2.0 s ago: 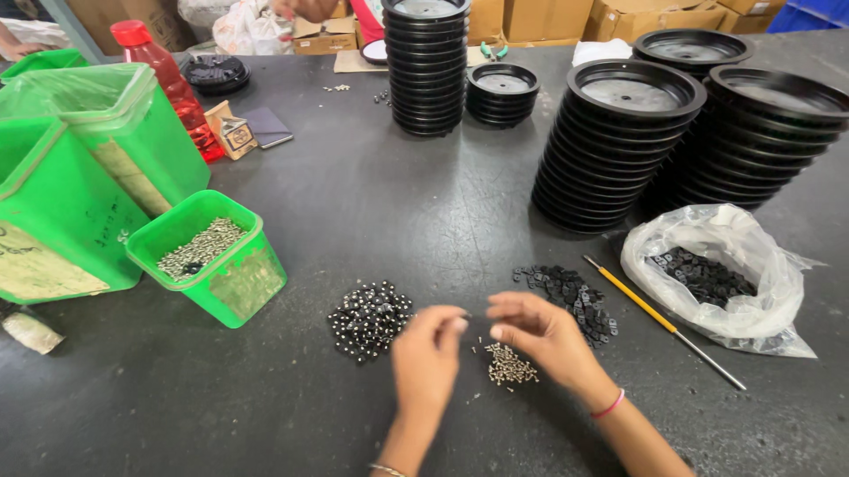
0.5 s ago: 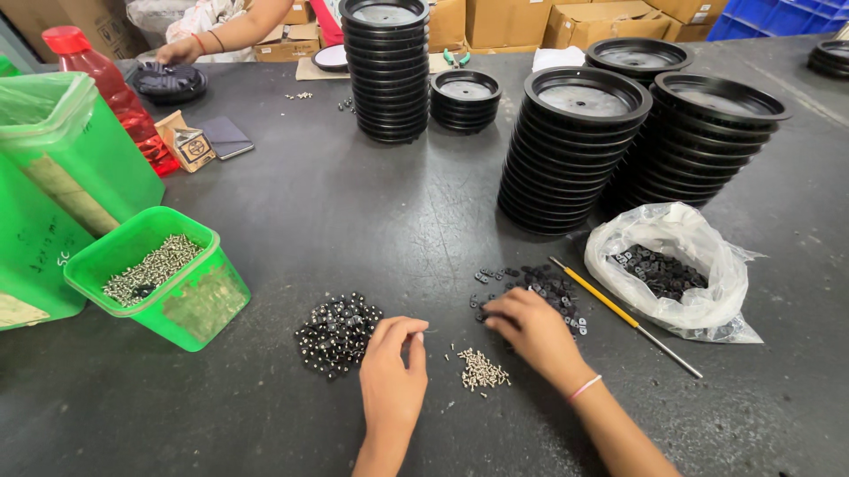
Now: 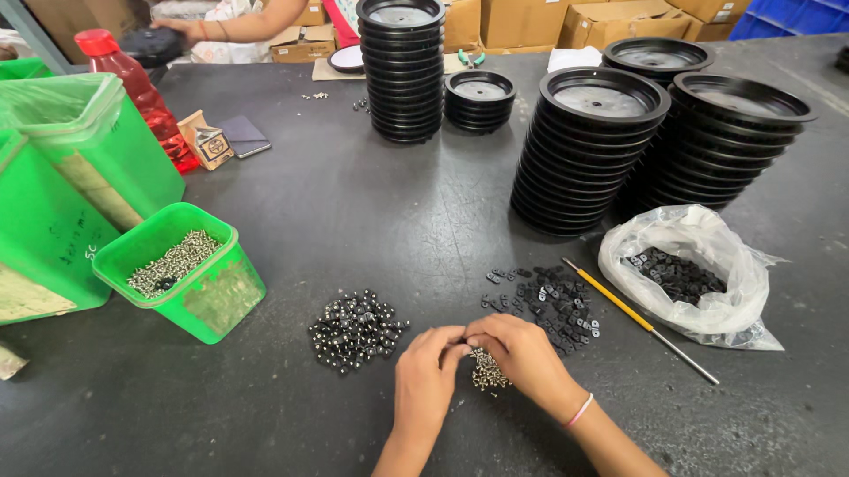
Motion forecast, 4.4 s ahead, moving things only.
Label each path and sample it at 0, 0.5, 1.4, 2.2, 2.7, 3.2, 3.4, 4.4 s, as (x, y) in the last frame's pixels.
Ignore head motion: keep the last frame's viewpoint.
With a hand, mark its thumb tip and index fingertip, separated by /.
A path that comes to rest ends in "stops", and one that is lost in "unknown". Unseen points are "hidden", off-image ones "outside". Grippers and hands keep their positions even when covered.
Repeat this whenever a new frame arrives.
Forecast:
small black plastic plate: (463, 339) (446, 325) (452, 328) (467, 333) (469, 328) (436, 314) (445, 318) (465, 332)
left hand: (463, 345)/(459, 330) (443, 333)/(440, 321) (451, 335)/(449, 324) (463, 341)/(461, 335) (463, 339)/(463, 327) (437, 324)/(437, 311) (444, 329)/(445, 314) (465, 343)/(464, 334)
right hand: (474, 341)/(473, 332) (464, 353)/(465, 342) (481, 332)/(474, 323) (478, 338)/(473, 327) (478, 334)/(471, 324) (459, 359)/(459, 348) (473, 339)/(469, 328) (477, 336)/(474, 327)

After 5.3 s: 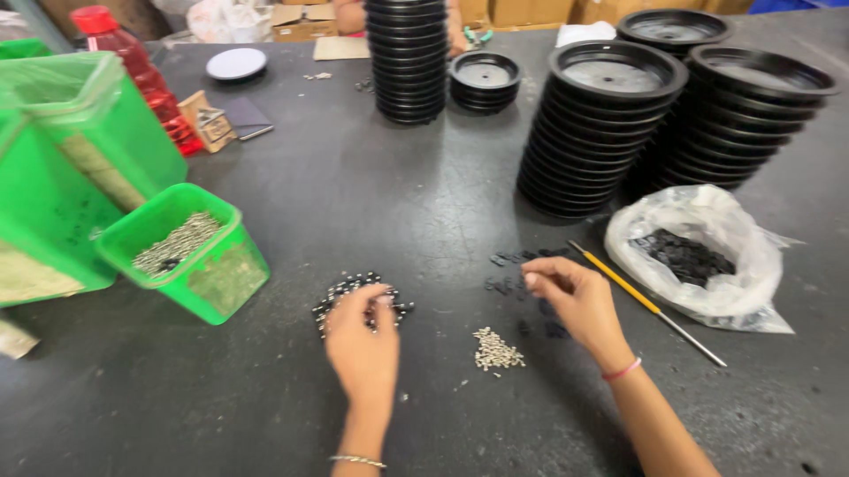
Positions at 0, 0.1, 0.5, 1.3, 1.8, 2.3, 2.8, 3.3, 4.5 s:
small black plastic plate: hidden hidden (518, 291) (453, 319) (465, 316) (465, 313) (470, 316) (476, 317) (453, 308)
left hand: (383, 301)/(382, 291) (366, 308)/(360, 286) (440, 319)/(438, 304) (448, 321)/(457, 310) (457, 320)/(461, 316) (456, 319)/(456, 313) (464, 323)/(463, 316) (471, 325)/(472, 317) (453, 317)/(458, 299)
right hand: (528, 281)/(523, 270) (544, 282)/(543, 271) (525, 296)/(522, 288) (491, 329)/(487, 322) (484, 319)/(483, 314) (484, 322)/(479, 311) (480, 321)/(479, 312) (485, 318)/(480, 310) (496, 337)/(488, 329)

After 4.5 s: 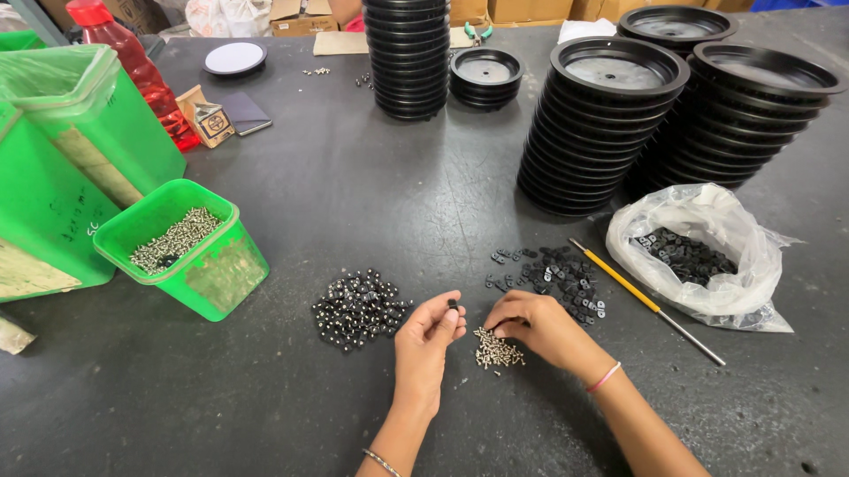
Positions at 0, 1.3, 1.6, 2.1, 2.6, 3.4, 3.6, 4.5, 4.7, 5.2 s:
small black plastic plate: (454, 305) (470, 315) (473, 317) (470, 309) hidden hidden hidden hidden hidden hidden
small black plastic plate: hidden hidden hidden hidden (501, 287) (460, 313) (457, 314) (471, 316) (472, 313) (450, 304)
left hand: (453, 314)/(458, 296) (467, 321)/(466, 316) (471, 325)/(470, 319) (462, 319)/(460, 311) (400, 308)/(393, 286) (459, 317)/(453, 309) (457, 318)/(454, 307) (467, 322)/(466, 315) (472, 322)/(471, 314) (452, 311)/(450, 306)
right hand: (496, 334)/(489, 326) (484, 317)/(482, 309) (485, 320)/(484, 313) (496, 304)/(490, 293) (509, 298)/(506, 283) (495, 330)/(490, 322) (493, 329)/(491, 324) (482, 319)/(479, 309) (483, 315)/(477, 309) (484, 327)/(475, 318)

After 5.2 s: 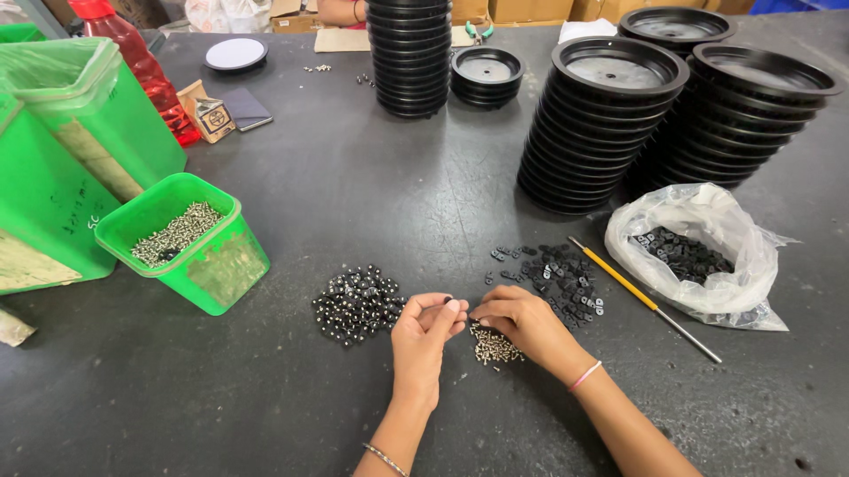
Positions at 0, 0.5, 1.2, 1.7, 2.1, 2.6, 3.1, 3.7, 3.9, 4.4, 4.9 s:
small black plastic plate: (450, 299) (453, 301) (464, 309) (469, 311) (473, 314) (391, 287) hidden hidden hidden hidden hidden
small black plastic plate: hidden hidden hidden hidden hidden hidden (506, 277) (450, 302) (449, 302) (457, 308) (466, 313)
left hand: (453, 307)/(450, 302) (454, 310)/(454, 301) (464, 317)/(461, 309) (472, 320)/(467, 314) (473, 323)/(471, 317) (389, 295)/(383, 284) (442, 312)/(441, 297) (448, 308)/(446, 298) (444, 307)/(445, 300) (454, 312)/(452, 305) (462, 318)/(459, 313)
right hand: (484, 323)/(475, 314) (483, 328)/(474, 319) (489, 305)/(480, 295) (482, 313)/(478, 307) (484, 316)/(478, 307) (542, 265)/(540, 254) (514, 281)/(511, 274) (484, 325)/(475, 315) (478, 330)/(472, 321) (475, 317)/(477, 309) (476, 315)/(478, 308)

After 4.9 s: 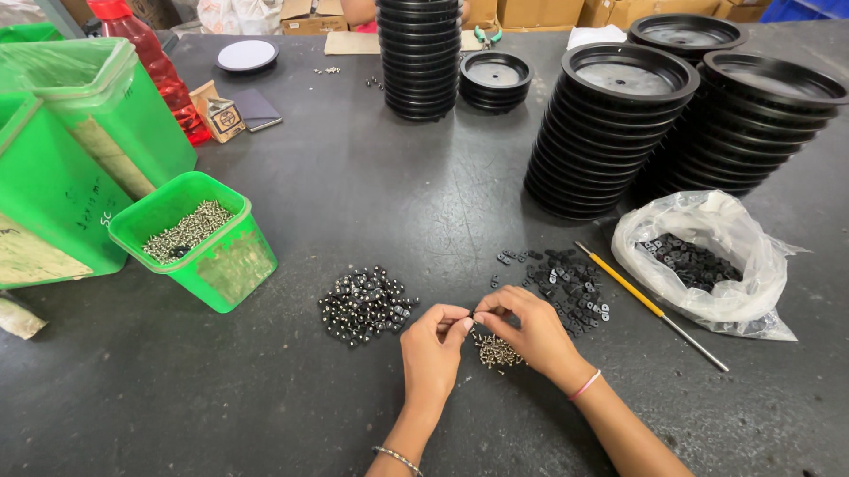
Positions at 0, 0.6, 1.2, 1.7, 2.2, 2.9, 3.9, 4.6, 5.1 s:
yellow-handled screwdriver: (651, 306) (651, 306) (651, 306) (651, 306) (651, 306) (651, 306) (651, 306) (651, 306) (628, 292)
small black plastic plate: (471, 315) (473, 315) (451, 302) (441, 298) (435, 303) (462, 303) (475, 322) (467, 311) (469, 305)
left hand: (467, 320)/(464, 315) (468, 320)/(467, 315) (443, 304)/(445, 298) (441, 303)/(446, 297) (437, 304)/(443, 304) (463, 311)/(460, 308) (472, 329)/(467, 329) (465, 314)/(466, 302) (464, 309)/(471, 296)
right hand: (481, 318)/(483, 311) (484, 319)/(478, 311) (484, 320)/(479, 309) (477, 321)/(475, 314) (485, 314)/(485, 307) (492, 307)/(486, 298) (484, 328)/(477, 320) (510, 305)/(503, 299) (624, 287)/(629, 280)

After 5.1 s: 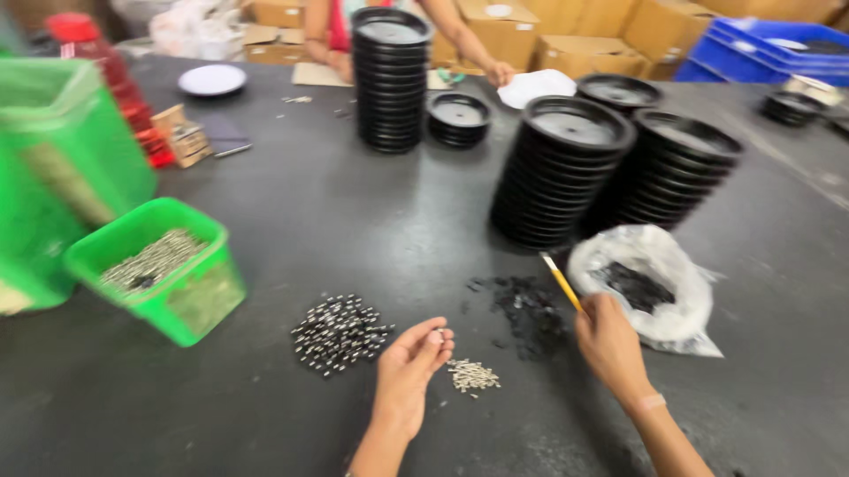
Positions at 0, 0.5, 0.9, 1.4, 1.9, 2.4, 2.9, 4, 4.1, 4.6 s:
yellow-handled screwdriver: (584, 315) (538, 375) (543, 378) (545, 377) (553, 381) (553, 387) (578, 362) (632, 357) stops
small black plastic plate: (440, 331) (451, 340) (453, 344) (455, 345) (456, 349) (453, 357) (418, 327) hidden hidden hidden
small black plastic plate: hidden hidden hidden hidden hidden hidden hidden (487, 349) (458, 349) (428, 332)
left hand: (436, 335)/(442, 322) (447, 343)/(452, 332) (450, 347)/(454, 336) (452, 349)/(456, 339) (454, 353)/(457, 343) (452, 361)/(457, 352) (414, 333)/(415, 321) (461, 354)/(456, 333) (458, 354)/(451, 334) (426, 334)/(424, 329)
right hand: (579, 311)/(583, 305) (518, 376)/(517, 358) (518, 379)/(518, 363) (520, 377)/(520, 362) (527, 380)/(524, 370) (525, 389)/(519, 369) (558, 361)/(553, 353) (491, 353)/(495, 345) (472, 357)/(468, 345) (453, 363)/(446, 355)

